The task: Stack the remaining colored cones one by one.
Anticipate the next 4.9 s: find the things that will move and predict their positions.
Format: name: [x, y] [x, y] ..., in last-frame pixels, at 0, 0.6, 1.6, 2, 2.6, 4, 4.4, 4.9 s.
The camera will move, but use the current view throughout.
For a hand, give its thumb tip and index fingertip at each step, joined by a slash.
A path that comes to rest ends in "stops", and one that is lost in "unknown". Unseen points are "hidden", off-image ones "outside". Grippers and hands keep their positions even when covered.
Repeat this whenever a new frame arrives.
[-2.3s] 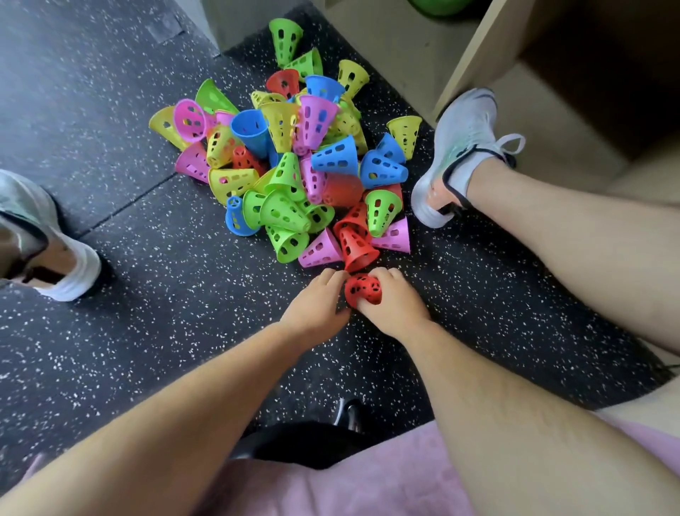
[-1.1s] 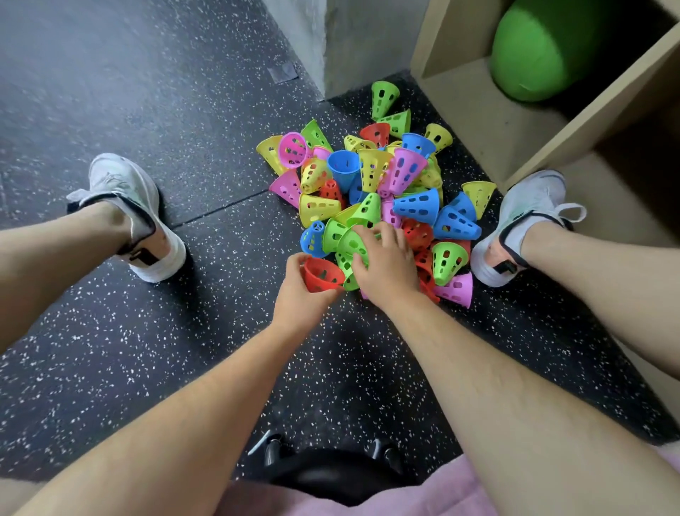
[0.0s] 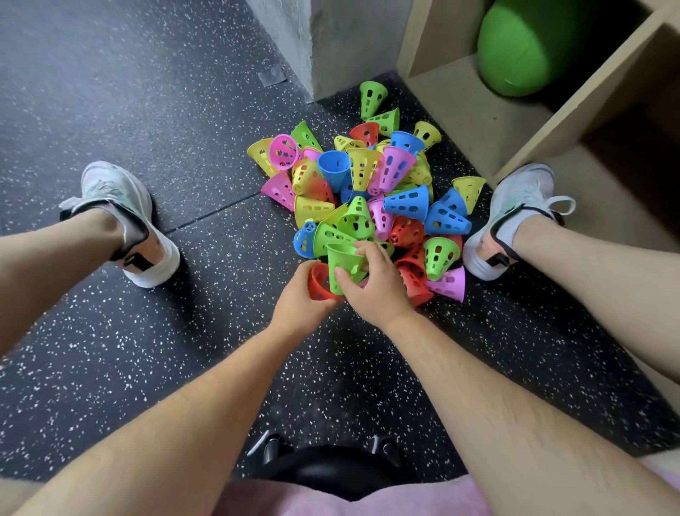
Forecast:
red cone, base of the nested stack: [321, 283] [346, 304] [352, 299] [334, 300] [330, 304] [377, 296] stops
green perforated cone: [345, 266] [354, 295] [352, 293] hidden hidden hidden hidden hidden
red perforated cone: [414, 287] [405, 294] [363, 277] [340, 289] [335, 295] hidden hidden hidden
pink perforated cone: [401, 289] [401, 289] [401, 289] [401, 289] [393, 312] [419, 281] [417, 283] [411, 292]
green perforated cone: [440, 256] [440, 256] [440, 256] [440, 256] [440, 256] [437, 250] [433, 257] [423, 255]
left hand: [346, 301]/[329, 269] [363, 320]/[350, 285] [371, 312]/[355, 274] [348, 313]/[332, 269] [345, 318]/[328, 278] [403, 310]/[382, 269] [400, 312]/[379, 270] [398, 312]/[377, 272]
right hand: [337, 270]/[352, 256] [392, 291]/[397, 296] [381, 282]/[377, 274] [396, 281]/[399, 285] [386, 304]/[390, 292] [430, 261]/[454, 235] [423, 275]/[443, 247] [435, 260]/[428, 260]

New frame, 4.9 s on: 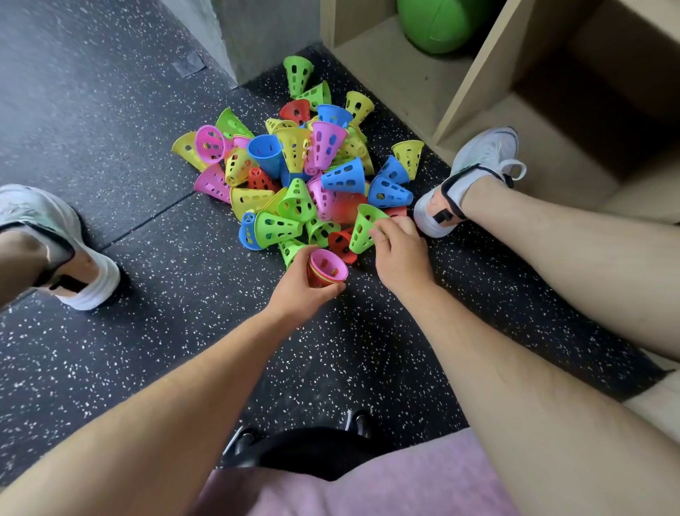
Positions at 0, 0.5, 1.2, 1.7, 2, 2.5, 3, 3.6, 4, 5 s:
red cone, base of the nested stack: [321, 278] [314, 278] [324, 290] [309, 280] [301, 276] [298, 279] [291, 279] [261, 284] stops
green perforated cone: [365, 227] [322, 265] [333, 281] [317, 270] hidden hidden hidden hidden hidden hidden
pink perforated cone: [399, 251] [399, 251] [378, 295] [331, 251] [308, 263] [306, 266] [299, 267] hidden hidden hidden
red perforated cone: [342, 245] [342, 245] [342, 245] [342, 245] [342, 245] [339, 240] [329, 226] [252, 271] [243, 271] hidden
green perforated cone: [292, 251] [292, 251] [292, 251] [292, 251] [292, 251] [292, 251] [292, 251] [292, 251] [283, 258] [263, 262]
left hand: [347, 287]/[323, 252] [344, 287]/[320, 257] [344, 306]/[324, 265] [334, 293]/[312, 257] [327, 285]/[304, 253] [322, 290]/[299, 253] [317, 292]/[292, 256] [286, 293]/[263, 260] [278, 294]/[252, 261] [283, 294]/[258, 263]
right hand: [376, 230]/[370, 231] [335, 273]/[328, 270] [402, 284]/[406, 264] [353, 243]/[342, 228] [326, 269]/[317, 262] [338, 263]/[347, 234] [323, 243]/[346, 220] [283, 271]/[286, 262] [289, 246]/[299, 277] [282, 279]/[277, 271]

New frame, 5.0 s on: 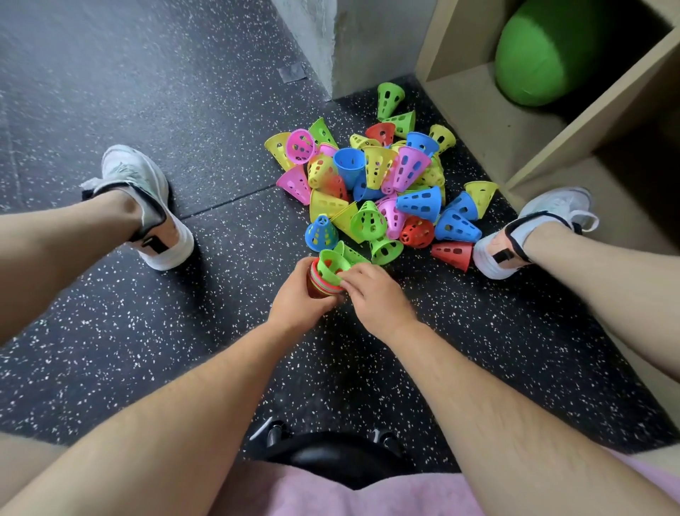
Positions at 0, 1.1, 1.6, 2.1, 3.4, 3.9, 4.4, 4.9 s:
red cone, base of the nested stack: [321, 284] [303, 281] [320, 268] [380, 220] [398, 207] [406, 219] [414, 232] [407, 234]
green perforated cone: [333, 265] [315, 269] hidden hidden hidden hidden hidden hidden
green perforated cone: [352, 255] [337, 240] [330, 250] [397, 203] [414, 188] hidden hidden hidden
blue perforated cone: [420, 204] [420, 204] [420, 204] hidden [452, 161] [417, 205] [424, 220] [417, 224]
blue perforated cone: [456, 227] [456, 227] [456, 227] [456, 227] [456, 227] [451, 225] [447, 224] [467, 209]
left hand: [341, 299]/[325, 264] [323, 290]/[302, 260] [346, 278]/[325, 246] [406, 242]/[390, 198] [415, 223]/[408, 184] [427, 235]/[411, 196] [432, 249]/[418, 212] [425, 251]/[413, 215]
right hand: [346, 284]/[341, 276] [353, 252]/[355, 249] [344, 263]/[341, 259] [415, 180]/[412, 182] [471, 166]/[468, 167] [455, 208]/[445, 202] [445, 233]/[448, 201] [456, 216]/[467, 190]

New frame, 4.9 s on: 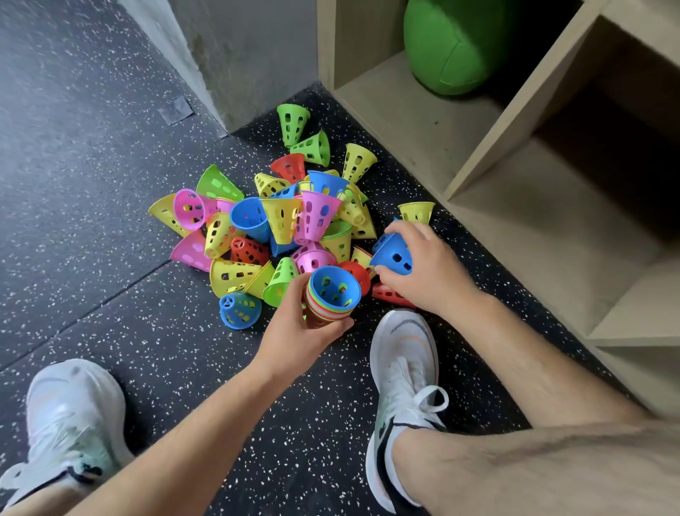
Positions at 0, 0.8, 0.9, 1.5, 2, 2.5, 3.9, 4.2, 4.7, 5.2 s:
red cone, base of the nested stack: [324, 307] [335, 310] [336, 310] [342, 311] [336, 305] [332, 298] [338, 266] [345, 256] [350, 246] [351, 253]
blue perforated cone: [392, 254] [346, 290] [347, 292] [352, 292] [347, 286] hidden hidden hidden hidden hidden
red perforated cone: [391, 295] [391, 295] [391, 295] [404, 274] [356, 258] [344, 276] [350, 246] hidden hidden hidden
blue perforated cone: [395, 236] [395, 236] [395, 236] [395, 236] [395, 236] [395, 236] [387, 199] [357, 234] [362, 227] [363, 234]
yellow perforated cone: [415, 213] [415, 213] [415, 213] [415, 213] [415, 213] [415, 213] [415, 213] [415, 213] [391, 224] [406, 203]
left hand: [350, 323]/[326, 282] [359, 324]/[337, 281] [362, 327]/[338, 280] [366, 327]/[343, 283] [362, 320]/[339, 274] [359, 311]/[336, 269] [365, 284]/[344, 240] [368, 272]/[350, 230] [369, 267]/[353, 227] [371, 273]/[355, 233]
right hand: [379, 269]/[387, 234] [357, 304]/[357, 256] [390, 273]/[396, 248] [423, 274]/[421, 278] [386, 256]/[380, 247] [393, 261]/[384, 252] [416, 212]/[411, 198] [391, 233]/[379, 218] [396, 227]/[388, 204] [422, 206]/[416, 202]

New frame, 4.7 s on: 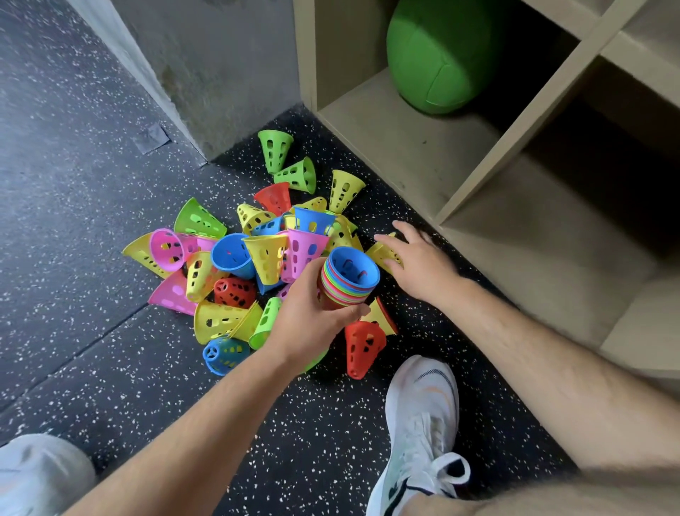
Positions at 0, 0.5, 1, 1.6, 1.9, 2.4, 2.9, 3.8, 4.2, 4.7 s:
red cone, base of the nested stack: [341, 290] [342, 296] [339, 323] [320, 395] [318, 392] [321, 371] [332, 364] [339, 349] [307, 344] [242, 416]
yellow perforated cone: [382, 253] [398, 237] [352, 301] [332, 373] [331, 370] [327, 353] hidden hidden hidden hidden
red perforated cone: [363, 347] [363, 347] [363, 347] [368, 417] [367, 385] [330, 380] [342, 370] [357, 352] hidden hidden
yellow cone with red cone nested inside: [379, 316] [379, 316] [379, 316] [379, 316] [379, 316] [379, 316] [379, 316] [371, 283] [311, 314] [252, 378]
left hand: [362, 312]/[343, 269] [364, 317]/[346, 275] [366, 343]/[346, 299] [345, 417]/[325, 366] [344, 413]/[322, 362] [349, 391]/[323, 340] [355, 385]/[330, 335] [365, 370]/[341, 325] [337, 362]/[309, 317] [271, 428]/[244, 391]
right hand: [389, 258]/[379, 234] [415, 243]/[408, 237] [369, 334]/[359, 314] [368, 394]/[368, 374] [380, 351]/[376, 339] [359, 352]/[349, 341] [390, 325]/[391, 307] [404, 285]/[396, 266] [340, 332]/[326, 316] [292, 348]/[274, 345]

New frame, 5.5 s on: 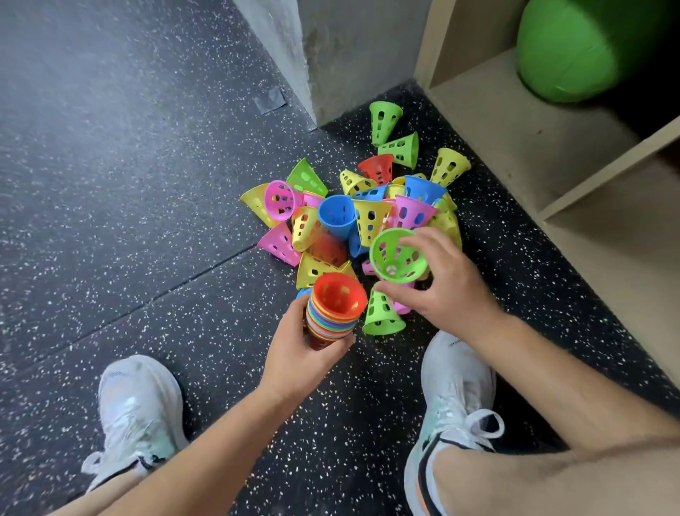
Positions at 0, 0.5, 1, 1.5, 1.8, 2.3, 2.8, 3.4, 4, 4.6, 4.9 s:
red cone, base of the nested stack: [328, 323] [346, 317] [337, 364] [331, 357] [329, 352] [343, 344] [359, 335] [378, 335] [358, 340] [293, 360] [270, 365]
green perforated cone: [398, 255] [364, 295] [348, 339] [344, 331] [343, 327] [355, 322] hidden hidden hidden hidden hidden
green perforated cone: [382, 315] [382, 315] [382, 315] [380, 315] [391, 293] [388, 296] [377, 312] [393, 313] [371, 315] hidden hidden
pink perforated cone: [425, 298] [425, 298] [425, 298] [425, 298] [425, 298] [425, 298] [425, 298] [438, 311] [405, 297] [299, 339] [266, 347]
left hand: [351, 341]/[332, 299] [371, 336]/[354, 296] [358, 384]/[341, 342] [352, 377]/[333, 335] [349, 373]/[331, 332] [364, 365]/[345, 322] [382, 358]/[360, 313] [398, 359]/[379, 314] [377, 364]/[359, 321] [320, 381]/[294, 345] [296, 384]/[270, 351]
right hand: [380, 284]/[401, 243] [360, 319]/[362, 263] [382, 353]/[377, 335] [382, 341]/[387, 304] [380, 316]/[397, 279] [390, 306]/[395, 269] [392, 318]/[392, 284] [437, 304]/[432, 293] [419, 289]/[411, 275] [331, 314]/[317, 297] [319, 315]/[296, 287]

